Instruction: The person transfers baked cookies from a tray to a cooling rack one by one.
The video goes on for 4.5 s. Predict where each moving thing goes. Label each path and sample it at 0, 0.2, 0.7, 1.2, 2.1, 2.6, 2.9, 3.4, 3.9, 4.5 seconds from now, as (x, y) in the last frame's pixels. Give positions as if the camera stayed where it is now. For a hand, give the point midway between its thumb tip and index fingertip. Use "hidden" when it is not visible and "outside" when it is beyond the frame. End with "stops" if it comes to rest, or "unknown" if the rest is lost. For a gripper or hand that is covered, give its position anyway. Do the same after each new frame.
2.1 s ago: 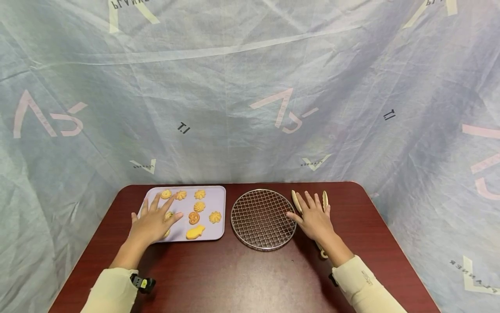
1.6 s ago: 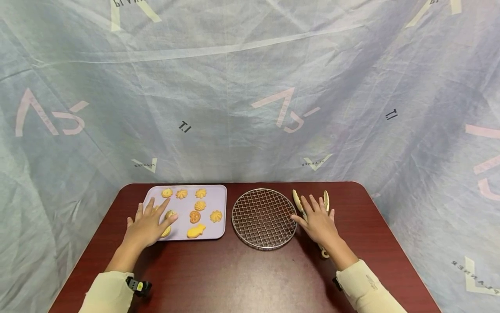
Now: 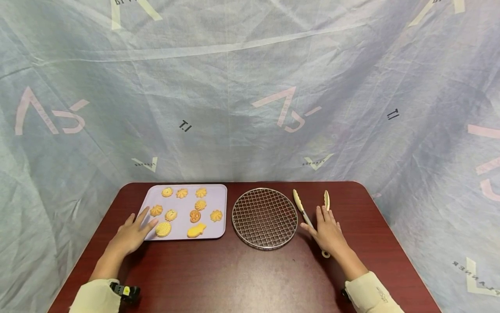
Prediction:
left hand: (151, 214) (149, 215) (143, 220) (140, 225) stops
right hand: (312, 215) (313, 216) (316, 216) (318, 219) (318, 223) (319, 223) (320, 222) (321, 221) stops

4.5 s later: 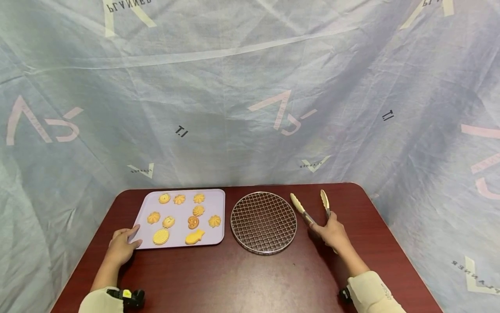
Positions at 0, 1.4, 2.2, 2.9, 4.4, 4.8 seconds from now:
metal tongs with cream tips: (319, 219) (311, 217) (302, 219) (296, 221) (278, 226) (271, 227)
right hand: (321, 220) (311, 217) (303, 217) (298, 219) (279, 225) (272, 226)

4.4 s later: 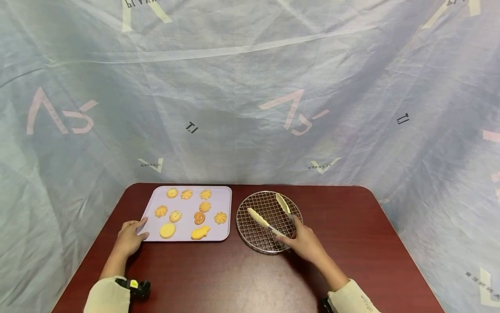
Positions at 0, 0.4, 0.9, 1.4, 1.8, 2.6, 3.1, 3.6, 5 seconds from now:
metal tongs with cream tips: (284, 226) (277, 227) (270, 229) (264, 230) (260, 231) (251, 230) (246, 226) (242, 224) (251, 219)
flower-shaped swirl cookie: (220, 217) (220, 217) (220, 217) (220, 217) (220, 217) (220, 217) (220, 217) (220, 217) (228, 211)
right hand: (285, 225) (278, 226) (269, 228) (263, 229) (261, 230) (252, 228) (245, 225) (241, 224) (249, 220)

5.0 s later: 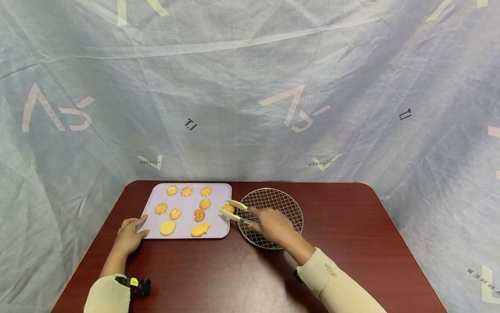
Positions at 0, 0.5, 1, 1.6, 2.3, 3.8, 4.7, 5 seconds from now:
metal tongs with cream tips: (251, 217) (256, 216) (261, 215) (269, 214) (273, 213) (275, 215) (268, 216) (265, 217)
flower-shaped swirl cookie: (228, 209) (234, 207) (240, 204) (249, 203) (254, 202) stops
right hand: (249, 218) (255, 217) (262, 215) (269, 214) (274, 214) (276, 215) (269, 217) (266, 217)

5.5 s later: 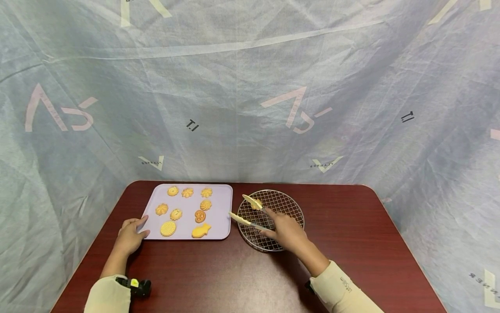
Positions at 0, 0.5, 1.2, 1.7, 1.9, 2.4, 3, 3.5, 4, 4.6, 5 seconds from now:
metal tongs with cream tips: (262, 220) (259, 223) (253, 226) (247, 230) (244, 232) (238, 235) (230, 239) (227, 241) (226, 240) (226, 239) (220, 237)

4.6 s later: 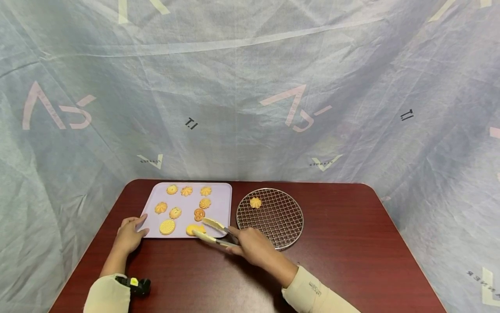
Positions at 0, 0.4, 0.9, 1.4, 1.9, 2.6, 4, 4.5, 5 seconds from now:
metal tongs with cream tips: (225, 237) (219, 235) (218, 234) (216, 233) (216, 232) (219, 229) (235, 226) (242, 224) (250, 223)
fish-shaped yellow cookie: (195, 230) (195, 229) (196, 228) (196, 227) (196, 226) (199, 223) (216, 217) (223, 214) (231, 212)
right hand: (227, 238) (222, 237) (221, 236) (218, 235) (217, 235) (220, 230) (237, 228) (244, 226) (253, 225)

